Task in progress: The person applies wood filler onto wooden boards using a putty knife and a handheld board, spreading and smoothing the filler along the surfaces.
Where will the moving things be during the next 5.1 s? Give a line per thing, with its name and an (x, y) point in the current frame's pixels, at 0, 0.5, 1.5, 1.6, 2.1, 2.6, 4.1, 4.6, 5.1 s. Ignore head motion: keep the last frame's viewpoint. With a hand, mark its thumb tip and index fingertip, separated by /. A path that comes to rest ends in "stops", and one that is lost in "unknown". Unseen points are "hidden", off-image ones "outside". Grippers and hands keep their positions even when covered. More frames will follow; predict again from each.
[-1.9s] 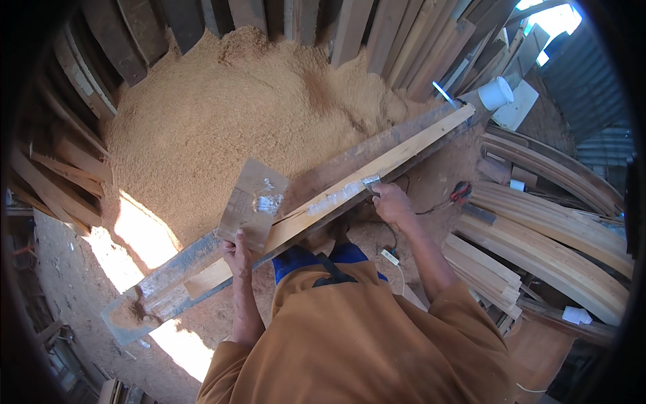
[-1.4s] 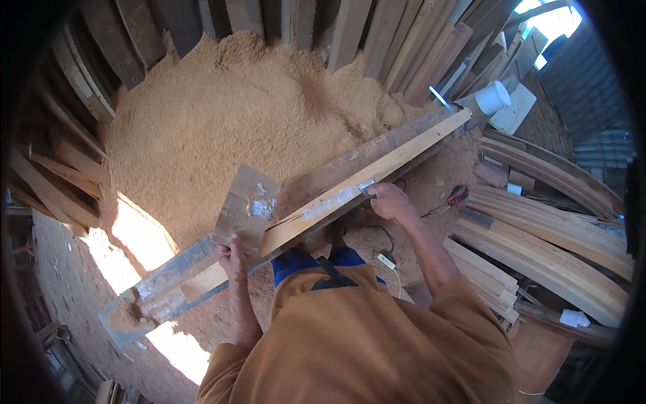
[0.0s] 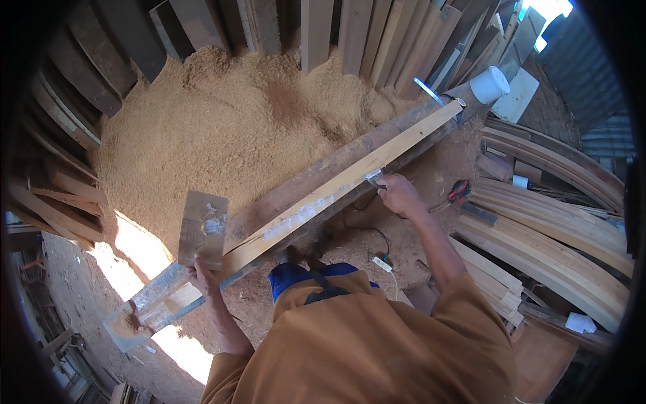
metal putty knife: (376, 181) (370, 184) (378, 170) (379, 174) (389, 175) (368, 194) (276, 239) (278, 251) (275, 250)
right hand: (382, 192)/(379, 182) (376, 196)/(373, 188) (381, 182)/(380, 173) (384, 187)/(383, 178) (398, 181)/(394, 176) (375, 204)/(373, 198) (278, 254)/(279, 239) (281, 263)/(283, 251) (280, 261)/(283, 252)

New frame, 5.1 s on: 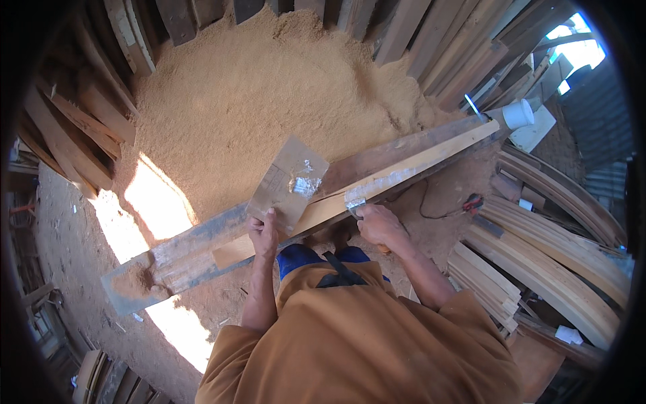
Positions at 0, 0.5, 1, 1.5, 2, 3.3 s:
flat rectangular filler board: (289, 185) (290, 184) (289, 185) (289, 185) (279, 185) (254, 184)
metal putty knife: (357, 210) (343, 208) (345, 207) (391, 198) (432, 189) (399, 173)
left hand: (271, 211)/(274, 210) (270, 209)/(275, 211) (271, 209)/(276, 209) (270, 211)/(272, 209) (260, 210)/(262, 210) (246, 216)/(247, 213)
right hand: (363, 220)/(362, 213) (341, 223)/(343, 213) (346, 224)/(347, 212) (397, 213)/(394, 197) (436, 199)/(435, 186) (412, 178)/(402, 168)

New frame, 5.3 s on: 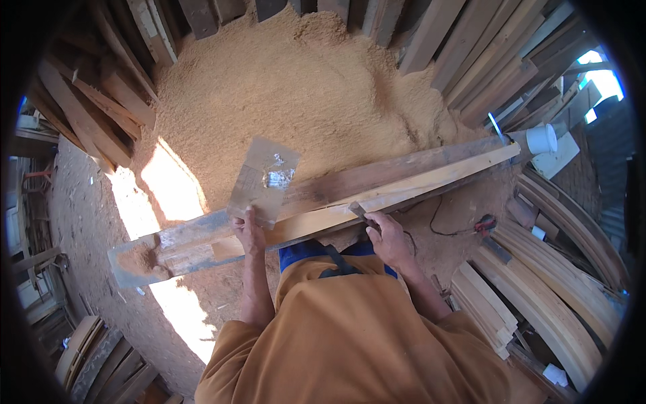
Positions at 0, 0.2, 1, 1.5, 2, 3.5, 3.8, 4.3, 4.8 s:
flat rectangular filler board: (263, 183) (273, 183) (278, 183) (278, 184) (277, 183) (273, 182) (264, 180) (263, 179) (288, 177)
metal putty knife: (363, 215) (343, 218) (348, 214) (348, 226) (353, 220) (390, 220) (400, 203) (403, 216) (404, 219)
left hand: (248, 207)/(251, 207) (253, 207)/(256, 208) (259, 206)/(263, 208) (258, 206)/(263, 209) (257, 206)/(261, 207) (251, 204)/(255, 206) (245, 203)/(248, 203) (247, 201)/(250, 200) (269, 199)/(272, 200)
right hand: (371, 230)/(369, 215) (347, 236)/(349, 219) (346, 230)/(349, 218) (352, 239)/(352, 227) (355, 235)/(356, 224) (390, 235)/(392, 220) (397, 217)/(401, 205) (405, 229)/(407, 215) (407, 227)/(405, 219)

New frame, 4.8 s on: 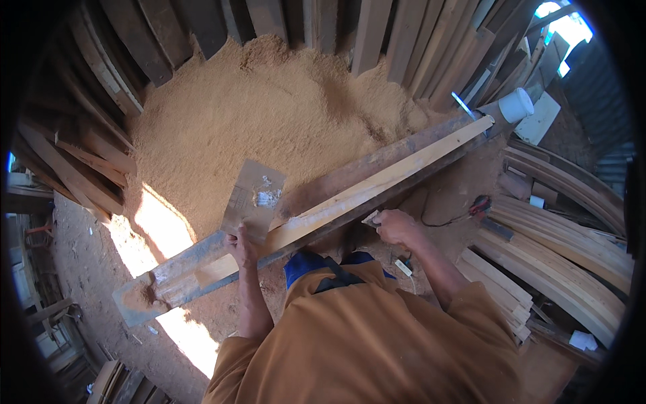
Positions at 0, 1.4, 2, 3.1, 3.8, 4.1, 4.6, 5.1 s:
metal putty knife: (374, 220) (376, 204) (372, 203) (337, 222) (322, 238) (384, 195) (366, 208) (370, 211)
right hand: (378, 228)/(376, 220) (389, 207)/(375, 196) (386, 207)/(374, 196) (350, 225)/(337, 215) (336, 247)/(328, 233) (390, 212)/(386, 196) (370, 221)/(369, 210) (377, 222)/(375, 214)

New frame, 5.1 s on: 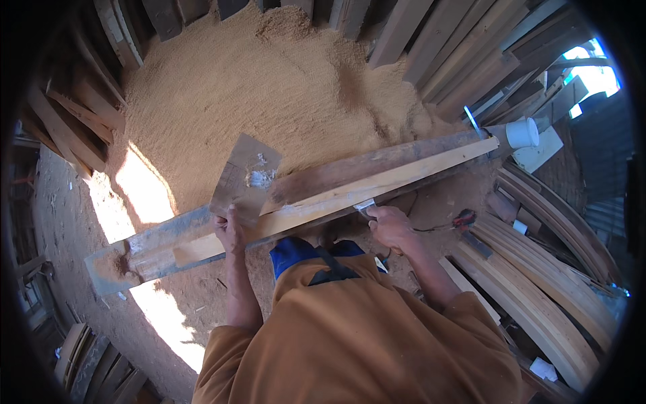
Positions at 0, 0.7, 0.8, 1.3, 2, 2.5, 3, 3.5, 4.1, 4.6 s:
flat rectangular filler board: (245, 179) (245, 178) (246, 178) (245, 177) (243, 179) (243, 179) (241, 178) (239, 179) (230, 180) (226, 179)
metal putty knife: (367, 210) (389, 199) (383, 197) (381, 201) (395, 196) (404, 190) (419, 190) (440, 178) (394, 186) (439, 173)
left hand: (230, 206)/(232, 203) (229, 205)/(232, 203) (229, 204)/(232, 203) (229, 203)/(233, 203) (227, 205)/(231, 204) (227, 204)/(231, 203) (226, 203)/(229, 202) (225, 203)/(228, 201) (219, 199)/(222, 200) (215, 201)/(217, 200)
right hand: (373, 223)/(371, 213) (386, 213)/(388, 201) (381, 212)/(384, 199) (385, 212)/(385, 203) (396, 208)/(394, 197) (405, 203)/(404, 194) (419, 201)/(419, 191) (447, 187)/(443, 173) (408, 195)/(397, 182) (444, 182)/(439, 169)

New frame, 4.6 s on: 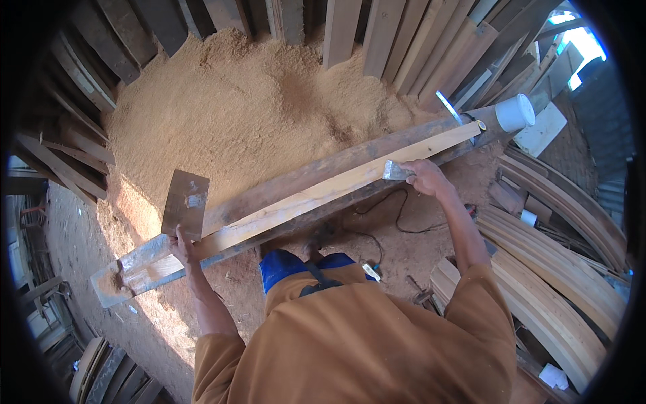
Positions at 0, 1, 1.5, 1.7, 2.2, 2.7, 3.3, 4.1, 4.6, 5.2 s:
flat rectangular filler board: (186, 205) (196, 201) (195, 208) (200, 207) (203, 208) (207, 214) (208, 215) (193, 210) stops
metal putty knife: (399, 172) (274, 227) (269, 231) (263, 232) (257, 230) (231, 220) (217, 218) (254, 234) (250, 244) (231, 239)
left hand: (178, 225)/(181, 224) (189, 228)/(192, 223) (186, 232)/(190, 231) (190, 231)/(194, 232) (192, 230)/(196, 231) (192, 230)/(197, 231) (196, 230)/(202, 233) (182, 235)/(184, 234) (182, 233)/(186, 236) (180, 234)/(186, 242)
right hand: (405, 182)/(398, 167) (289, 227)/(278, 220) (275, 247)/(272, 225) (266, 249)/(268, 232) (257, 245)/(264, 232) (241, 236)/(239, 215) (230, 227)/(232, 222) (260, 250)/(260, 234) (251, 259)/(258, 253) (232, 256)/(240, 246)

